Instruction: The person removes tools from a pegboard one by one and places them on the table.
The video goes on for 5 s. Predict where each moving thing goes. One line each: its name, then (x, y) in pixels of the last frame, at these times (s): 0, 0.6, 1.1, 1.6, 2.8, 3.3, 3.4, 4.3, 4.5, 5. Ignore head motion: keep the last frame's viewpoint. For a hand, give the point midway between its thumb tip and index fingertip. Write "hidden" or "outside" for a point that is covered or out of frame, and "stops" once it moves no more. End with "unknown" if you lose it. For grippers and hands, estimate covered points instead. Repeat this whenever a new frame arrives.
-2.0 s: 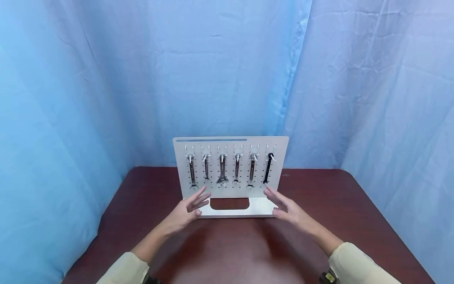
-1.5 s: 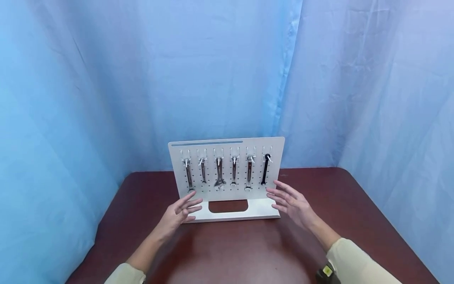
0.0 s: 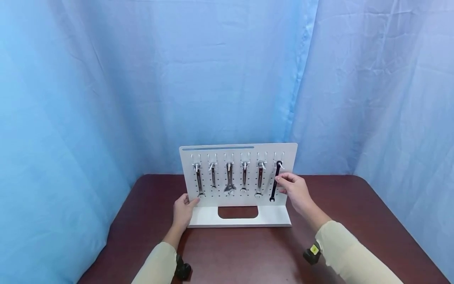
purple combination wrench: (275, 181) (276, 182) (278, 182) (282, 187) (303, 206) (301, 207) (300, 207) hidden hidden (298, 207)
right hand: (278, 178) (279, 176) (279, 177) (282, 181) (304, 199) (302, 201) (303, 203) (296, 189) (287, 184) (263, 177)

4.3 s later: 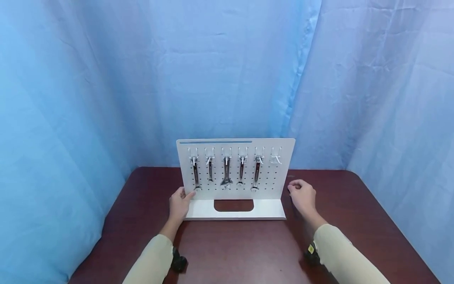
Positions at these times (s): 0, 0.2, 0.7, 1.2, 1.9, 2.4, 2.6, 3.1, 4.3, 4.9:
long silver combination wrench: (257, 174) (257, 174) (255, 174) (256, 177) (262, 186) (264, 190) (265, 190) (289, 193) (304, 203) (303, 203)
right hand: (292, 184) (283, 179) (260, 172) (259, 172) (264, 179) (267, 182) (267, 183) (292, 186) (306, 198) (306, 197)

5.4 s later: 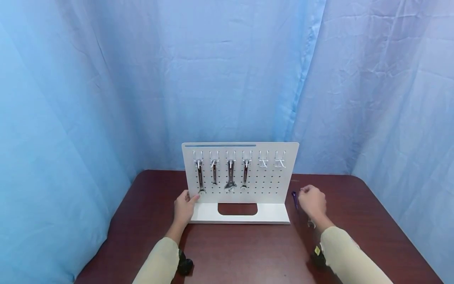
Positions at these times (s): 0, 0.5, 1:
right hand: (303, 193) (253, 174) (247, 175)

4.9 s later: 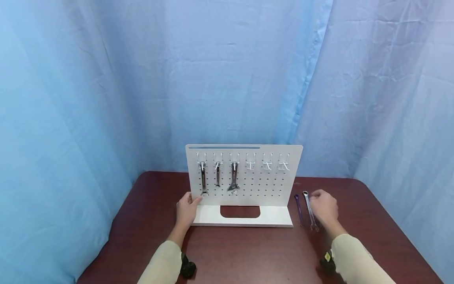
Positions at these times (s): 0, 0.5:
right hand: (314, 196) (255, 185)

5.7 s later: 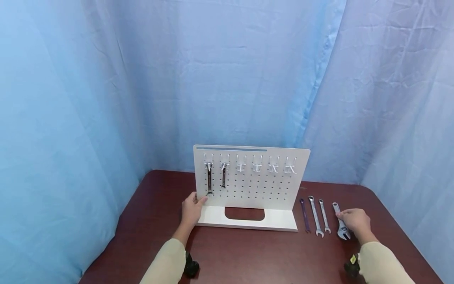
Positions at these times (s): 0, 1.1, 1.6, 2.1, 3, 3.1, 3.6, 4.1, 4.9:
small silver combination wrench: (224, 176) (224, 176) (224, 176) (224, 176) (217, 183) (218, 183) (222, 189) (224, 190) (250, 206)
right hand: (341, 215) (327, 202) (268, 192) (237, 180) (221, 179) (221, 180) (224, 185) (225, 186) (251, 200)

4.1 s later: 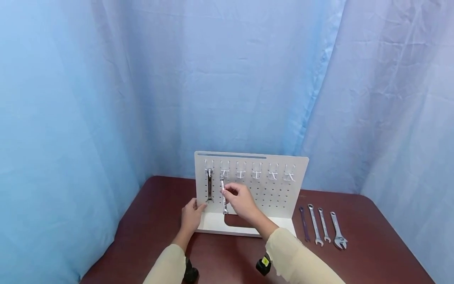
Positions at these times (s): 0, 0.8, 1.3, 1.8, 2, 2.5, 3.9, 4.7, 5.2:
small silver combination wrench: (223, 196) (249, 211) (313, 224) (354, 232) (355, 232) hidden (356, 233) stops
large silver combination wrench: (210, 186) (210, 186) (210, 186) (210, 186) (210, 186) (210, 186) (204, 192) (209, 200) (212, 204)
right hand: (225, 191) (250, 206) (313, 220) (354, 229) (357, 232) (344, 214) (208, 188) (213, 195) (215, 197)

